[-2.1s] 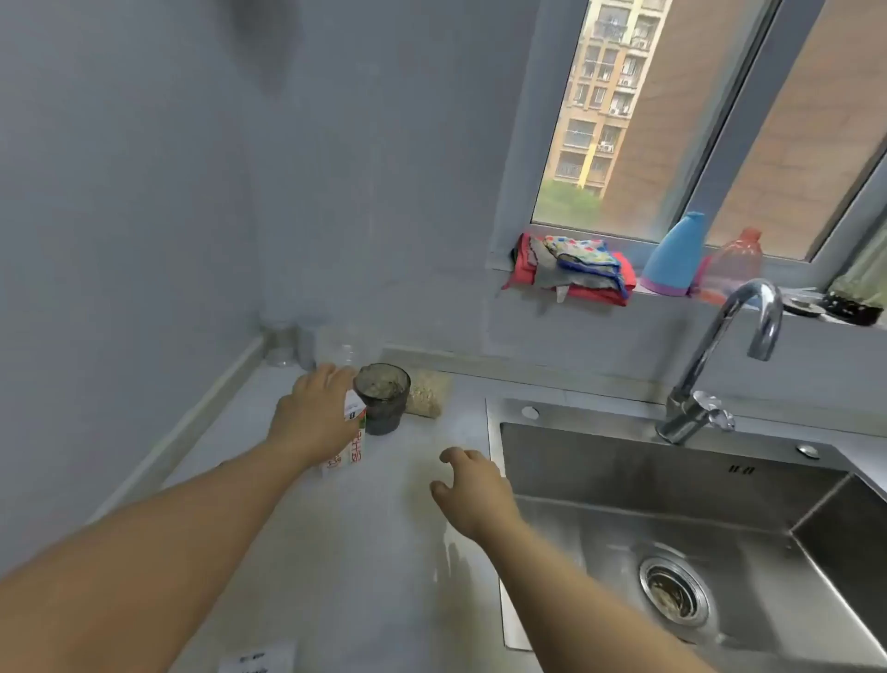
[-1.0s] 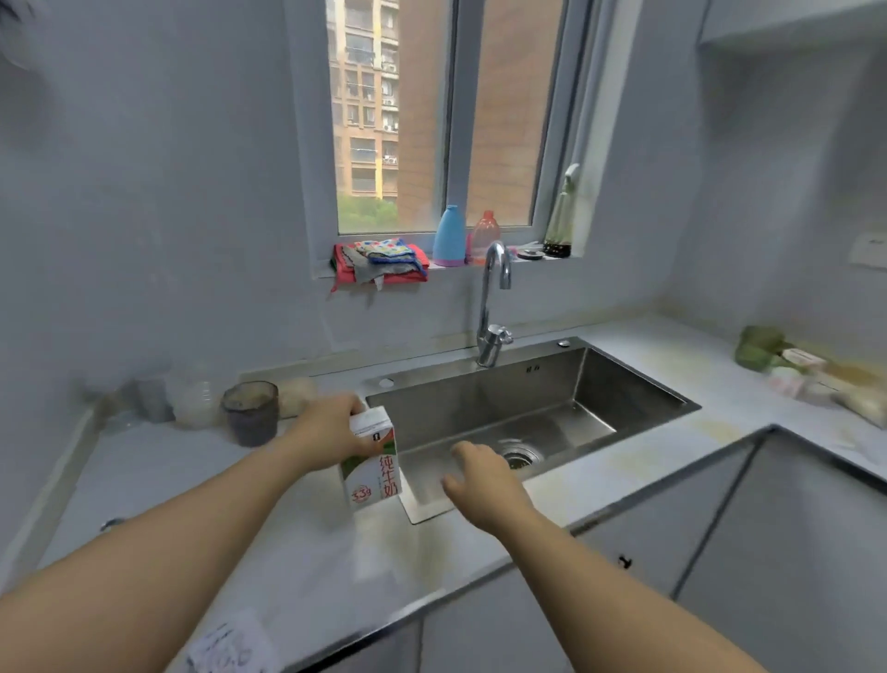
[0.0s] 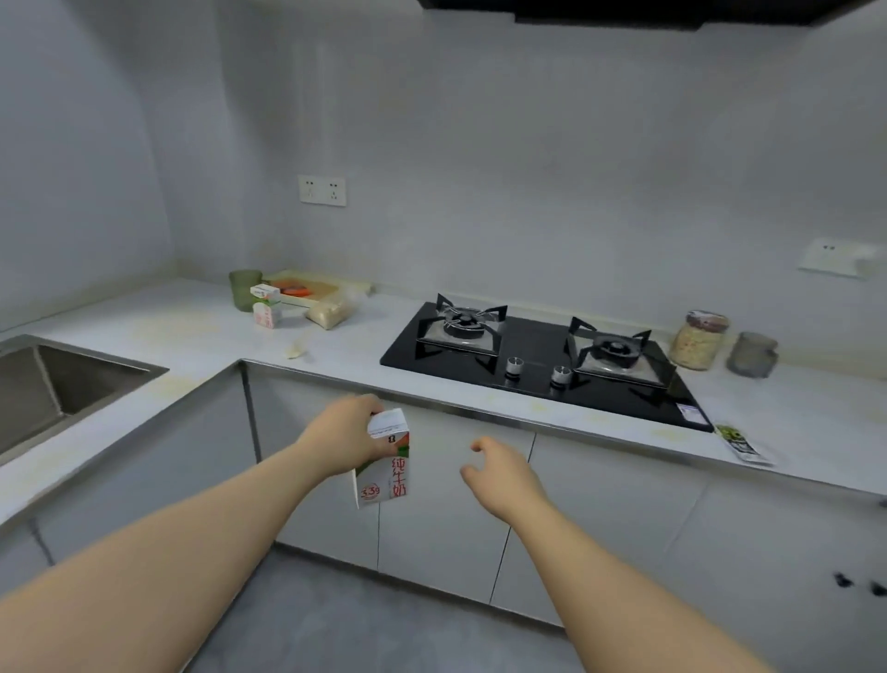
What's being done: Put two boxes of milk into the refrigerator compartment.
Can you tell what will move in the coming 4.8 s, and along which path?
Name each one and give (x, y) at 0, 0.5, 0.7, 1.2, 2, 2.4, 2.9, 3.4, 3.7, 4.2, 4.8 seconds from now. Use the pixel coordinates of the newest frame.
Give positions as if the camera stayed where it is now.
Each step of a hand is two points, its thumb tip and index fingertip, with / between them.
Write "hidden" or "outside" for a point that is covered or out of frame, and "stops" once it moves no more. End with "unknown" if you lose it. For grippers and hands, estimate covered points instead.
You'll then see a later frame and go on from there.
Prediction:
white and green milk carton: (383, 461) (359, 380) (324, 341) (272, 314) (230, 309) (234, 303) (235, 306) (302, 284) (371, 294) (542, 351) (689, 352)
white and green milk carton: (266, 307) (266, 307) (266, 307) (266, 307) (262, 306) (262, 307) (263, 305) (331, 293) (403, 313) (581, 384) (726, 390)
left hand: (399, 441)/(385, 421) (373, 366)/(364, 350) (336, 326)/(328, 313) (281, 298)/(272, 291) (237, 297)/(228, 290) (244, 300)/(246, 283) (256, 300)/(256, 291) (324, 285)/(326, 275) (400, 307)/(406, 297) (577, 382)/(585, 368) (726, 392)/(736, 379)
right hand: (465, 460)/(471, 439) (423, 374)/(428, 364) (373, 329)/(380, 323) (319, 298)/(322, 295) (263, 297)/(265, 291) (270, 299)/(259, 290) (271, 295)/(281, 289) (338, 282)/(342, 277) (401, 308)/(412, 297) (584, 384)/(596, 368) (733, 396)/(750, 385)

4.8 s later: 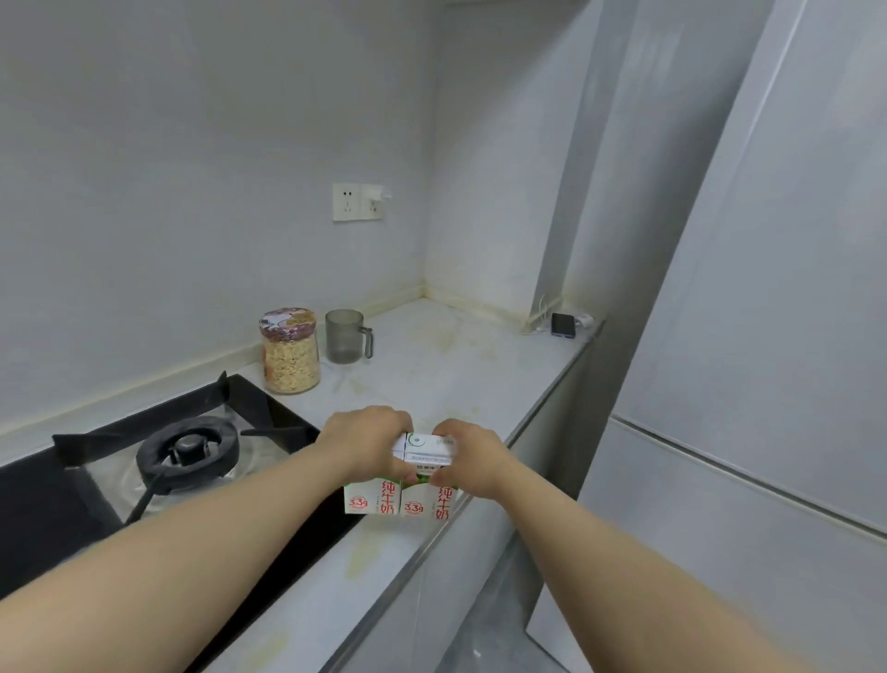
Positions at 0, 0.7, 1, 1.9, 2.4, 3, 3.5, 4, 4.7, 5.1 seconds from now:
white and green milk carton: (373, 488) (479, 348) (473, 345) (455, 351) (455, 351) (455, 351) (455, 351) (455, 351) (455, 351) (451, 360)
white and green milk carton: (428, 480) (507, 342) (499, 335) (482, 344) stops
white refrigerator upper door: (776, 278) (776, 278) (776, 278) (776, 278) (795, 189) (851, 170) outside outside hidden hidden
left hand: (418, 470)/(410, 435) (490, 356)/(481, 340) (479, 352)/(467, 340) (524, 296)/(529, 298) (596, 269)/(605, 274) (591, 272)/(605, 271) (629, 292)/(648, 294) (576, 330)/(596, 341) (483, 308)/(492, 309) (466, 343)/(464, 323)
right hand: (433, 475)/(430, 435) (501, 358)/(495, 341) (491, 351)/(480, 340) (571, 310)/(567, 315) (658, 286)/(657, 290) (650, 294)/(653, 304) (674, 340)/(684, 348) (644, 367)/(640, 375) (526, 330)/(527, 336) (493, 338)/(494, 325)

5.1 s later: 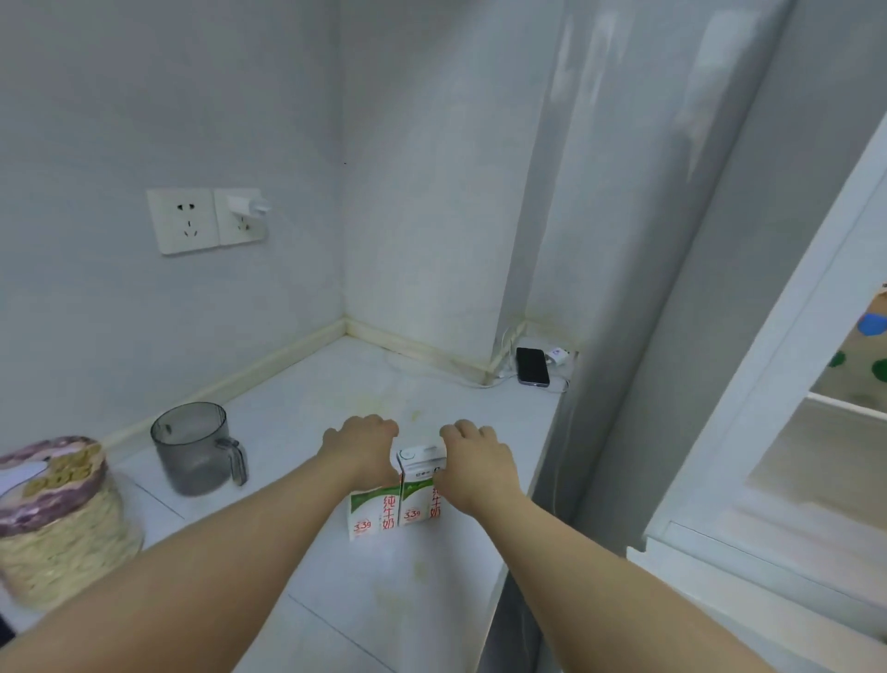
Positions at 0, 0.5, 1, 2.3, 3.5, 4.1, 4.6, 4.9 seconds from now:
white and green milk carton: (373, 504) (376, 500) (412, 485) outside outside outside outside outside
white and green milk carton: (420, 487) (418, 488) (459, 490) outside outside outside outside outside
left hand: (397, 471)/(393, 424) (384, 478)/(379, 450) (428, 465)/(424, 429) outside outside outside outside outside
right hand: (443, 462)/(443, 429) (431, 471)/(412, 442) (461, 479)/(459, 448) outside outside outside outside outside

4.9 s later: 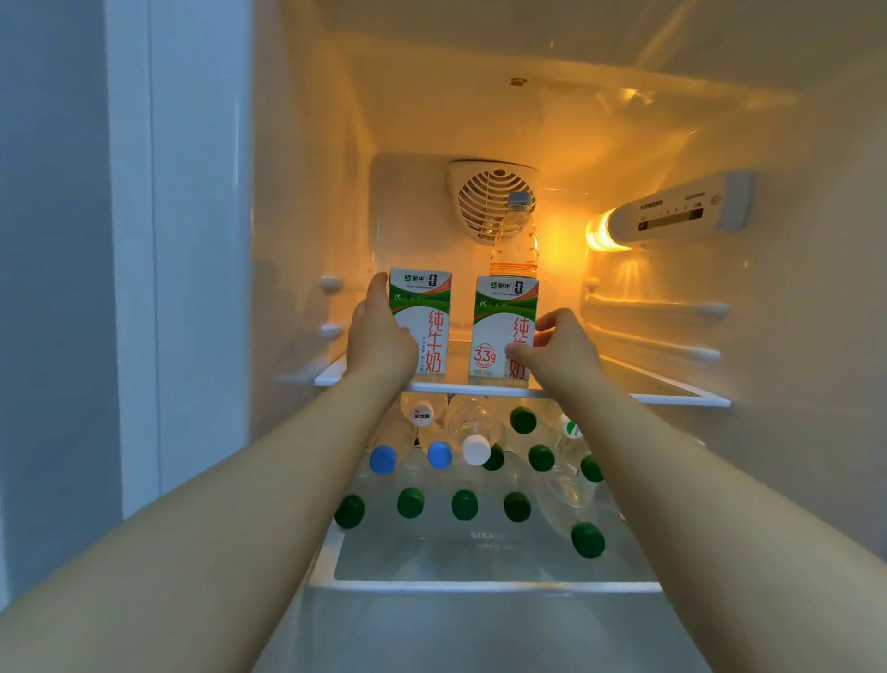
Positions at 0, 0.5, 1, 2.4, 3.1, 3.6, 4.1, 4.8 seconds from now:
white and green milk carton: (419, 323) (417, 320) (404, 335) (404, 335) (404, 335) (404, 335) (404, 335) hidden
white and green milk carton: (503, 329) (475, 324) (478, 331) (478, 331) (478, 331) (478, 331) (478, 331) hidden
left hand: (397, 325)/(391, 274) (404, 339)/(383, 282) (407, 407)/(422, 362) unknown
right hand: (507, 345)/(532, 328) (496, 360)/(500, 343) (487, 409)/(492, 380) unknown

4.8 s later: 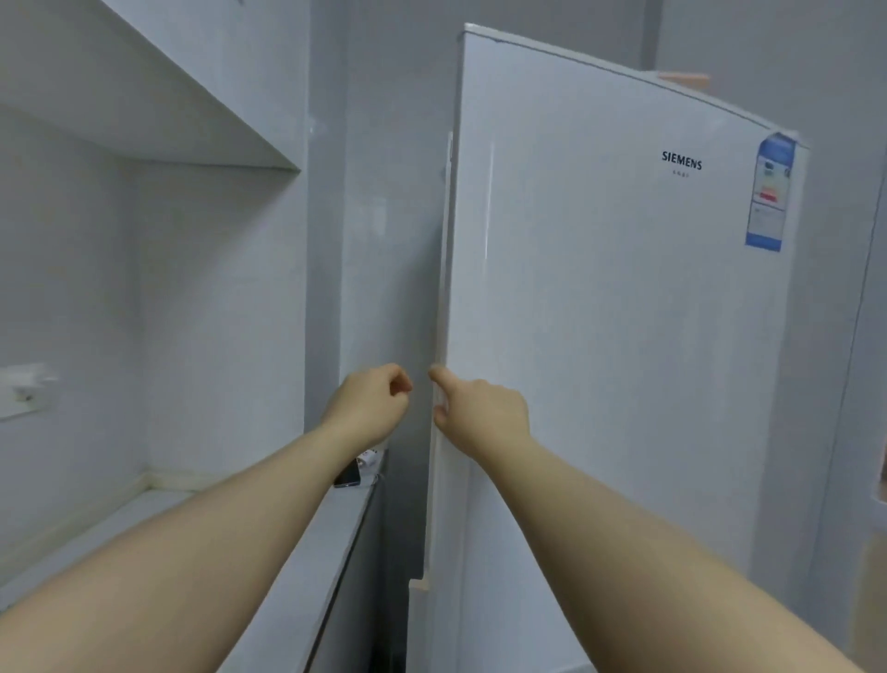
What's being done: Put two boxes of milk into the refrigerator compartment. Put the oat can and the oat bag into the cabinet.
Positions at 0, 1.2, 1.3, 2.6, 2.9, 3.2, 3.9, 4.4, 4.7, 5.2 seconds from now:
white refrigerator upper door: (617, 361) (513, 360) (513, 360) hidden hidden hidden hidden hidden hidden hidden
left hand: (400, 384)/(410, 379) (356, 403)/(362, 402) (331, 416)/(336, 412) outside outside outside outside outside outside unknown
right hand: (450, 396)/(433, 365) (394, 400)/(393, 403) (371, 414)/(369, 419) outside outside outside outside outside outside unknown

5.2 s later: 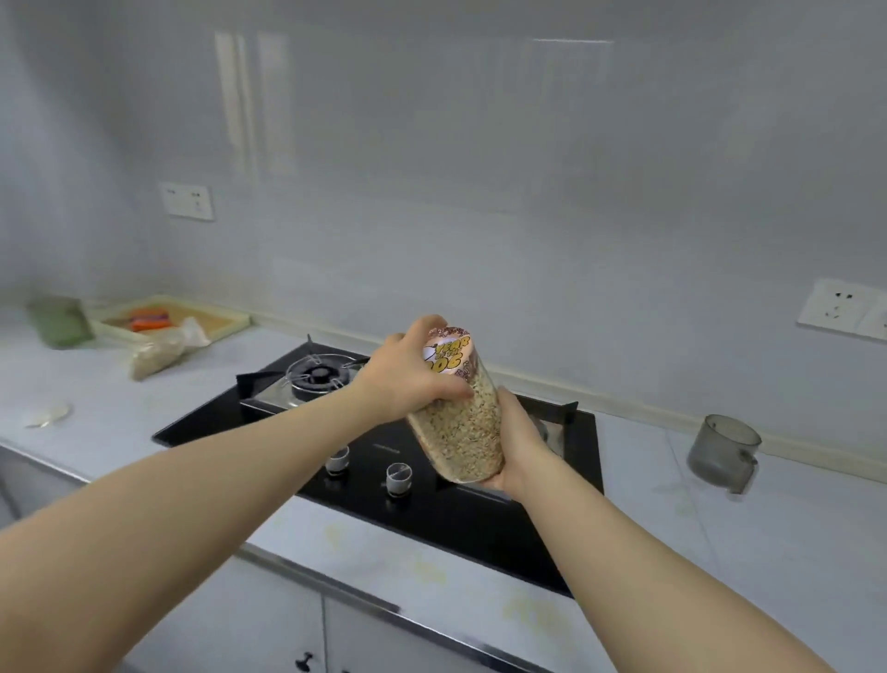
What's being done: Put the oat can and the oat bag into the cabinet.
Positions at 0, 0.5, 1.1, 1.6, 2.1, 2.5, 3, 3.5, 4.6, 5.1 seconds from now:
clear oat can with purple patterned lid: (456, 408) (85, 377) outside (19, 305) (46, 311) (51, 310) (52, 312) (49, 308) (2, 278) (2, 278)
clear plastic bag of oats: (165, 350) (165, 350) (165, 350) (165, 350) (165, 350) (165, 350) (179, 341) (178, 342) (71, 306) (70, 293)
left hand: (481, 390)/(456, 324) (67, 353)/(81, 301) outside (54, 305)/(41, 271) (83, 318)/(79, 288) (91, 321)/(87, 286) (98, 320)/(97, 293) (97, 320)/(98, 294) (43, 284)/(58, 269) outside
right hand: (489, 388)/(473, 412) (143, 349)/(175, 378) (39, 331)/(30, 355) (84, 320)/(91, 330) (116, 323)/(118, 332) (143, 325)/(140, 327) (192, 324)/(206, 323) (207, 319)/(216, 324) (98, 278)/(84, 277) outside

